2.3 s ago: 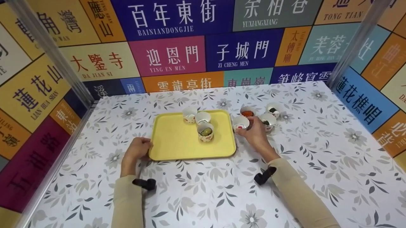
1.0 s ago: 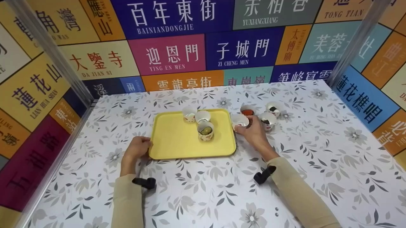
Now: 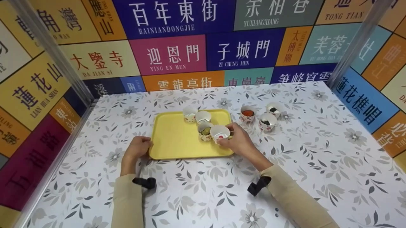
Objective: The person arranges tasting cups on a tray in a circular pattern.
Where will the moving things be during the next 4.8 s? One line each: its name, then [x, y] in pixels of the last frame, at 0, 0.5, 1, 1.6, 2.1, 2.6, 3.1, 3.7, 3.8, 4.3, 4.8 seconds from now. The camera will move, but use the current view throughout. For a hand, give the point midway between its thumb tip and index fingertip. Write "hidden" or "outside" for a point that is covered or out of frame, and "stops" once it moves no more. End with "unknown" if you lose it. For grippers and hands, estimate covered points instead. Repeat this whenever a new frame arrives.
paper cup with white food and red dot: [220, 134] [211, 144] [206, 145] [196, 143] stops
right hand: [226, 132] [216, 142] [211, 142] [204, 141] [205, 140] [219, 131] [240, 118] [267, 104] [270, 104] [283, 106] [276, 115]

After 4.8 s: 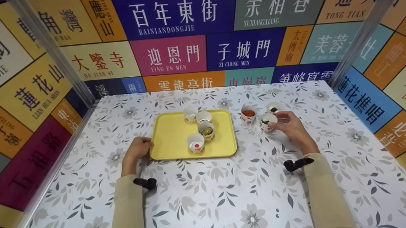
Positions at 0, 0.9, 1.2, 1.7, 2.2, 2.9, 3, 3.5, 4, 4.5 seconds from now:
paper cup with black and white sushi: [268, 122] [268, 123] [268, 122] [268, 121] [266, 116] [255, 115] [253, 115] [240, 120] [225, 128] [208, 127]
right hand: [276, 115] [272, 118] [271, 118] [271, 116] [269, 112] [258, 112] [257, 113] [244, 116] [230, 122] [210, 122]

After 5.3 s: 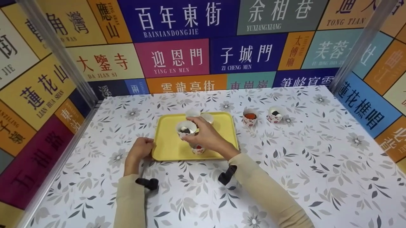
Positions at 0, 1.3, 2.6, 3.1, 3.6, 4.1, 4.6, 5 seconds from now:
paper cup with black and white sushi: [187, 130] [180, 138] [181, 141] stops
right hand: [188, 125] [183, 134] [189, 130] [205, 125] [222, 115] [247, 104] [270, 97] [283, 99]

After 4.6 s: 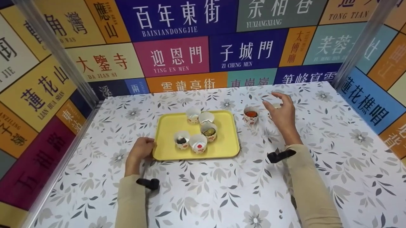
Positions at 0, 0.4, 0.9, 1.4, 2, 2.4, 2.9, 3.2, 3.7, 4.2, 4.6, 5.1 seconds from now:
paper cup with seaweed-wrapped pale sushi: [277, 112] [277, 112] [277, 112] [277, 111] [277, 112] [277, 112] [277, 109] [276, 106] [273, 103] [266, 103] [257, 105] [246, 110]
right hand: [271, 95] [285, 96] [283, 102] [283, 106] [284, 106] [284, 106] [282, 103] [279, 100] [275, 98] [268, 98] [259, 100] [248, 104]

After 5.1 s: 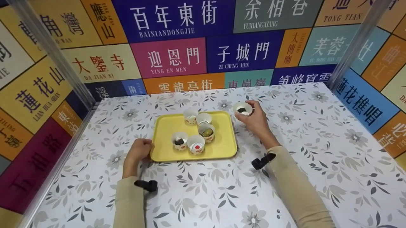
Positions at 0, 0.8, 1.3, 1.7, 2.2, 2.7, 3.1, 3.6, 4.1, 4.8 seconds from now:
paper cup with seaweed-wrapped pale sushi: [243, 111] [230, 116] [222, 120] [218, 119] [205, 117] [192, 118] [186, 119] [179, 119] [176, 123] [175, 127]
right hand: [245, 105] [231, 110] [222, 114] [217, 114] [205, 113] [192, 114] [186, 115] [180, 114] [177, 117] [177, 121]

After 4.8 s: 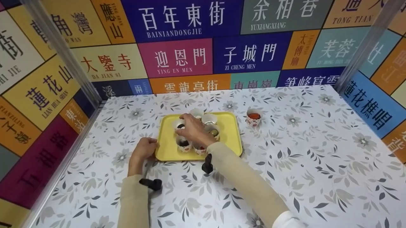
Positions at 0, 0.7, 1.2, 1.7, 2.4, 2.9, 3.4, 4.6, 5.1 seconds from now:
right hand: [182, 121] [182, 120] [186, 110] [198, 106] [226, 106] [240, 105] [248, 106] [259, 110] [259, 112]

